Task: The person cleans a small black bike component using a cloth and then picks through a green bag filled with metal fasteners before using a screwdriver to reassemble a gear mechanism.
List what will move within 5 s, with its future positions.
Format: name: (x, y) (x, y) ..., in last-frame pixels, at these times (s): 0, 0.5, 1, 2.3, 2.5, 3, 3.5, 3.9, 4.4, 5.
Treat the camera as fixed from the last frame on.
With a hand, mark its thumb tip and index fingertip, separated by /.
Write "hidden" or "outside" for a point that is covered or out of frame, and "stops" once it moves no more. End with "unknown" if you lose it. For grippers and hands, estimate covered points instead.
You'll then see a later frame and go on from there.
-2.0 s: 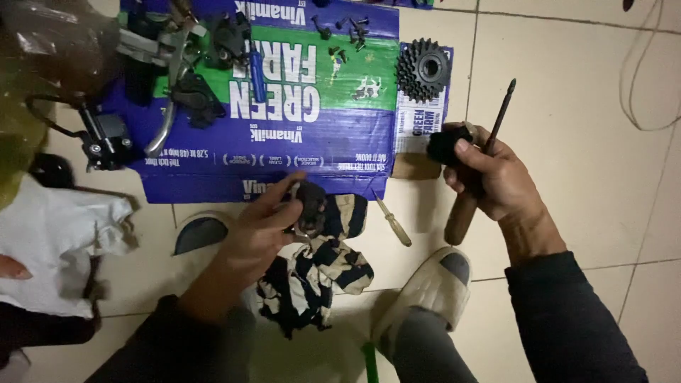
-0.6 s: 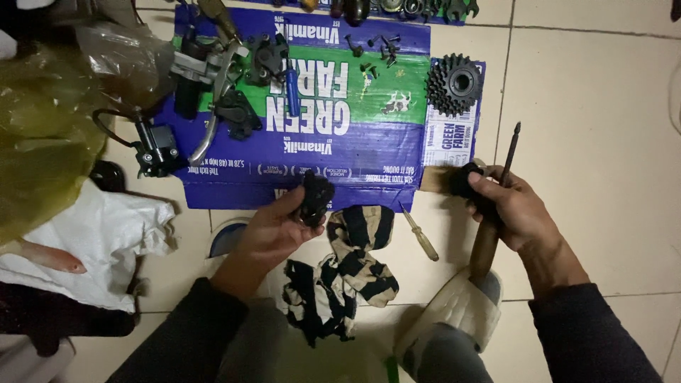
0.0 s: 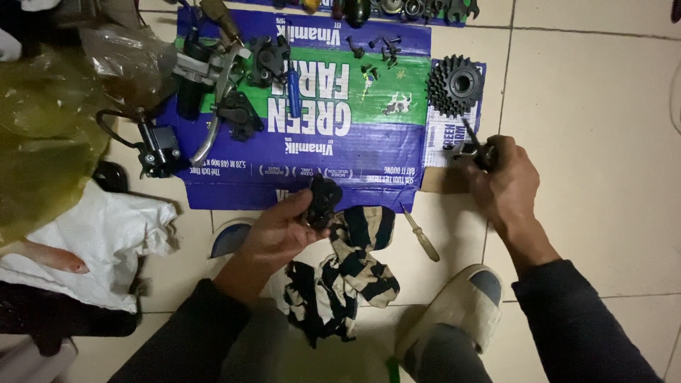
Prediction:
black gear shifter body with metal clamp: (322, 203) (323, 204) (327, 203) (340, 205) (344, 206) stops
large wooden-handled screwdriver: (484, 155) (478, 160) (475, 205) (392, 247) (393, 245) (417, 246) (421, 247) (420, 249) (418, 250) (426, 253)
left hand: (309, 187)/(327, 192) (312, 193)/(326, 191) (311, 191)/(331, 184) (335, 206)/(337, 177) (336, 208)/(338, 178) (338, 209)/(338, 178) (339, 212)/(339, 180) stops
right hand: (468, 166)/(489, 146) (462, 172)/(484, 143) (465, 190)/(460, 184) (377, 237)/(366, 238) (383, 240)/(371, 239) (384, 224)/(389, 243) (384, 224)/(389, 239) (374, 227)/(386, 231) (374, 228)/(387, 231) (370, 223)/(384, 225)

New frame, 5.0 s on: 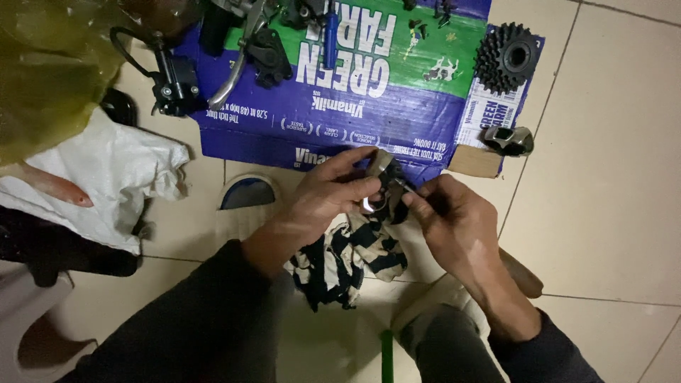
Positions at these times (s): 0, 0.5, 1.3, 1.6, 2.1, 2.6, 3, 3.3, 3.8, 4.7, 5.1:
black gear shifter body with metal clamp: (382, 178) (382, 178) (388, 181) (389, 183) (385, 179) (385, 182) (390, 192) stops
large wooden-handled screwdriver: (463, 234) (470, 229) (464, 236) (469, 234) (466, 231) (446, 221) (440, 227) (440, 226) (438, 224) (429, 233) (430, 235)
left hand: (381, 181)/(377, 148) (380, 180)/(378, 146) (382, 184)/(379, 153) (386, 185)/(383, 153) (380, 179)/(376, 150) (381, 181)/(379, 156) (389, 192)/(378, 164) stops
right hand: (405, 195)/(419, 199) (400, 194)/(419, 193) (402, 191)/(406, 196) (404, 197)/(413, 191) (408, 194)/(414, 188) (400, 186)/(398, 179) (409, 199)/(404, 197) (407, 203)/(408, 201) (399, 196)/(396, 197) (408, 197)/(404, 195) (403, 196)/(403, 194)

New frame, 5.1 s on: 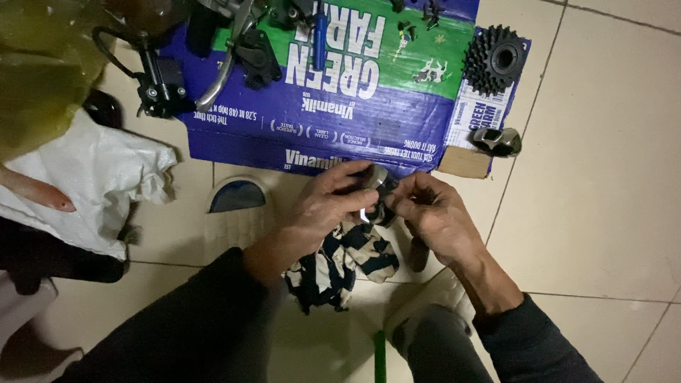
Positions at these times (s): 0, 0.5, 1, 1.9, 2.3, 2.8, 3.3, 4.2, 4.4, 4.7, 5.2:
black gear shifter body with metal clamp: (377, 193) (378, 194) (378, 194) (379, 191) (380, 192) (380, 192) (381, 194) (369, 186) (371, 187) (366, 188) (355, 175)
large wooden-handled screwdriver: (419, 236) (421, 236) (420, 238) (415, 238) (414, 238) (419, 237) (423, 236) (448, 218) (453, 207) (454, 200) (413, 253)
left hand: (378, 190)/(369, 165) (376, 194)/(366, 165) (373, 191)/(367, 167) (375, 190)/(368, 163) (378, 190)/(369, 161) (381, 191)/(371, 165) (383, 194)/(374, 166) (371, 184)/(367, 161) (371, 183)/(368, 164) (364, 181)/(360, 165) (350, 169)/(358, 147)
right hand: (392, 198)/(392, 196) (398, 201)/(393, 204) (395, 201)/(396, 200) (398, 193)/(395, 200) (397, 200)/(392, 206) (383, 205)/(388, 205) (391, 204)/(400, 204) (424, 169)/(421, 165) (438, 142)/(437, 140) (445, 125)/(450, 126) (390, 189)/(402, 194)

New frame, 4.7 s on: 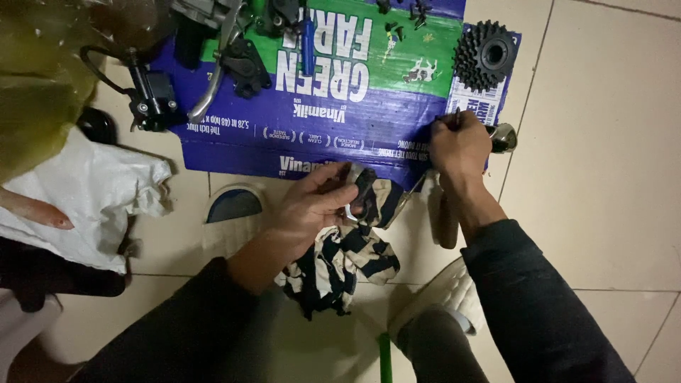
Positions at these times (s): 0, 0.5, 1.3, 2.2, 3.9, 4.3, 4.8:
black gear shifter body with metal clamp: (360, 193) (347, 181) (331, 172) (322, 157) (296, 166) stops
large wooden-handled screwdriver: (450, 200) (409, 256) (372, 267) (411, 204) (353, 224) (306, 238) (330, 232)
left hand: (355, 187)/(352, 170) (339, 175)/(348, 153) (317, 164)/(331, 147) (271, 167)/(285, 156) unknown
right hand: (437, 125)/(442, 126) (383, 193)/(396, 196) (345, 232)/(359, 219) (303, 172)/(322, 126) (366, 243)/(366, 228) (333, 216)/(335, 188) (290, 195)/(285, 143)

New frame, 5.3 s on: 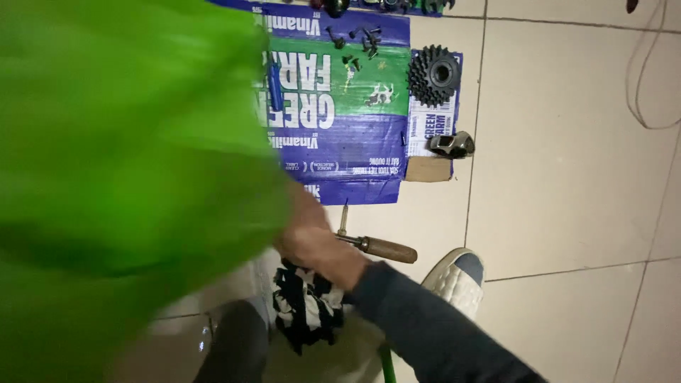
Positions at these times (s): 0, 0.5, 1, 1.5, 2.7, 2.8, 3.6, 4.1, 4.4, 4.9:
black gear shifter body with metal clamp: (279, 199) (270, 206) (270, 206) (270, 206) hidden hidden (242, 183) (212, 195) (192, 202) (192, 202)
green plastic bag of metal fasteners: (128, 170) (383, 173) (392, 174) (396, 180) (419, 189) (423, 189) (410, 190) (367, 203) (319, 242) (337, 230)
left hand: (192, 285)/(161, 238) (404, 245)/(425, 216) (389, 250)/(395, 195) (342, 186)/(355, 164) (378, 222)/(413, 164) (371, 197)/(397, 151) (259, 207)/(256, 179) (242, 194)/(238, 178) (280, 188)/(279, 197) (269, 228)/(279, 227)
right hand: (253, 218)/(253, 180) (443, 202)/(422, 195) (410, 253)/(420, 189) (455, 227)/(479, 179) (407, 252)/(382, 222) (402, 242)/(388, 208) (380, 283)/(382, 256) (333, 274)/(289, 269) (286, 329)/(258, 328) (353, 308)/(300, 288)

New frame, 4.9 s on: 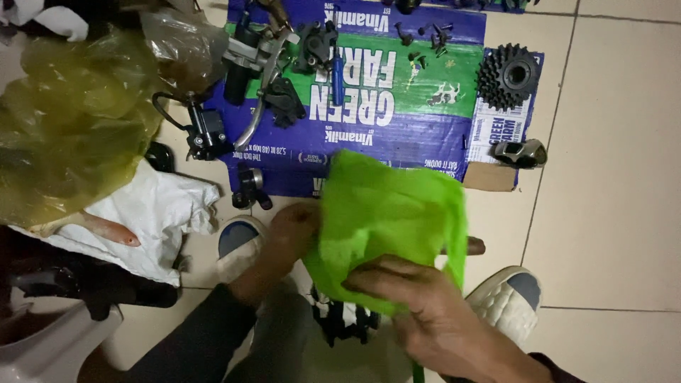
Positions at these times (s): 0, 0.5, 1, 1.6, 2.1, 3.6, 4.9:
green plastic bag of metal fasteners: (385, 229) (339, 188) (358, 184) (364, 174) (366, 181) (338, 195) (335, 200)
left hand: (317, 219)/(327, 219) (302, 235)/(301, 232) (339, 254)/(345, 250) (327, 226)/(293, 190) (295, 206)/(311, 213) (393, 283)/(386, 257) (342, 211)/(345, 190)
right hand: (396, 308)/(346, 280) (398, 191)/(404, 178) (359, 264)/(391, 239) (355, 250)/(365, 265) (337, 251)/(349, 276) (360, 262)/(358, 251) (383, 211)/(383, 204)

